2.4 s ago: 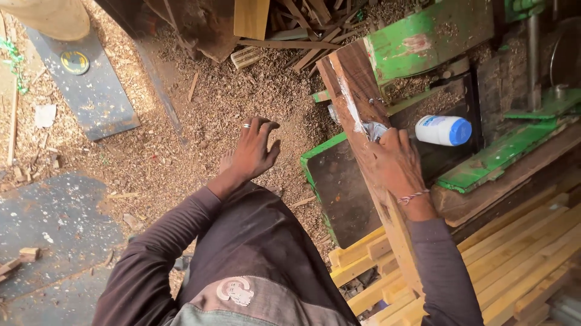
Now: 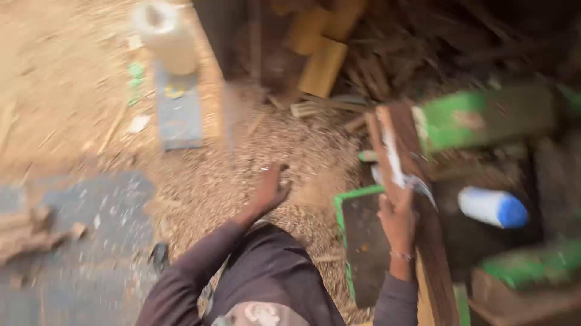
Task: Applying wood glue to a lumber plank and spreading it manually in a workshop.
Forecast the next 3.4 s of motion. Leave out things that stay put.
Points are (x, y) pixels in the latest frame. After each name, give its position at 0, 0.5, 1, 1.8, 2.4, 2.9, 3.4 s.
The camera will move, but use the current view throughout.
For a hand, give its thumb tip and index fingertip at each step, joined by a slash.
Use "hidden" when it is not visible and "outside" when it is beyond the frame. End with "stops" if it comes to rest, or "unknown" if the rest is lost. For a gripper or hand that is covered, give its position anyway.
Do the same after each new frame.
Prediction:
long dark brown wooden plank: (419, 222) (419, 222) (419, 222) (419, 222) (419, 222) (419, 222) (429, 242)
left hand: (290, 184)/(285, 167) (246, 178)/(239, 162) (251, 165)/(241, 149) (277, 168)/(276, 148) (296, 171)/(298, 150) (303, 170)/(303, 149) (413, 172)/(433, 146)

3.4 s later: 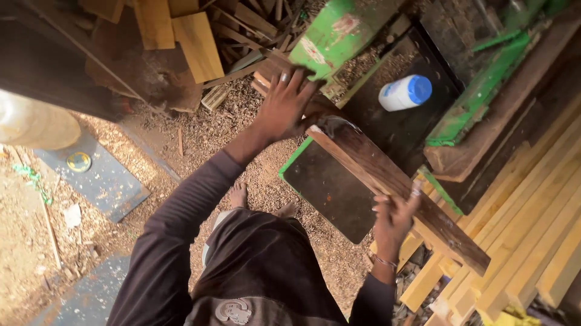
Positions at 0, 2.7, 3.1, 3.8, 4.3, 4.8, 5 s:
long dark brown wooden plank: (372, 163) (375, 128) (374, 132) (389, 146) (380, 143) stops
left hand: (320, 115)/(320, 81) (338, 105)/(309, 37) (340, 106)/(307, 41) (335, 104)/(293, 44) (328, 87)/(350, 53) (327, 102)/(354, 75) (325, 117)/(358, 76)

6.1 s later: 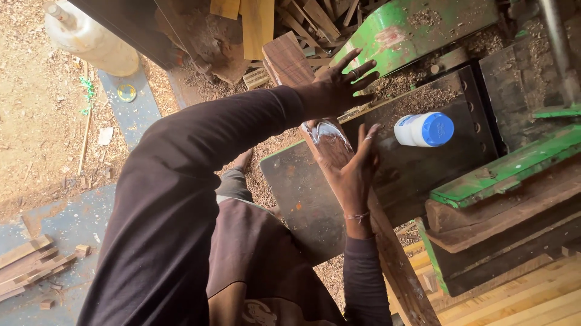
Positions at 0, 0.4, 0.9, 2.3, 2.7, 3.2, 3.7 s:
long dark brown wooden plank: (354, 177) (353, 174) (346, 164) (348, 168) stops
left hand: (322, 118)/(374, 99) (330, 112)/(379, 93) (336, 100)/(345, 73) (338, 100)/(341, 91) (338, 97)/(344, 86) (329, 94)/(335, 76) (289, 149)/(264, 124)
right hand: (318, 156)/(377, 124) (323, 131)/(386, 93) (319, 129)/(369, 88) (361, 152)/(344, 123) (361, 153)/(341, 130) (352, 188)/(349, 164) (344, 243)/(400, 211)

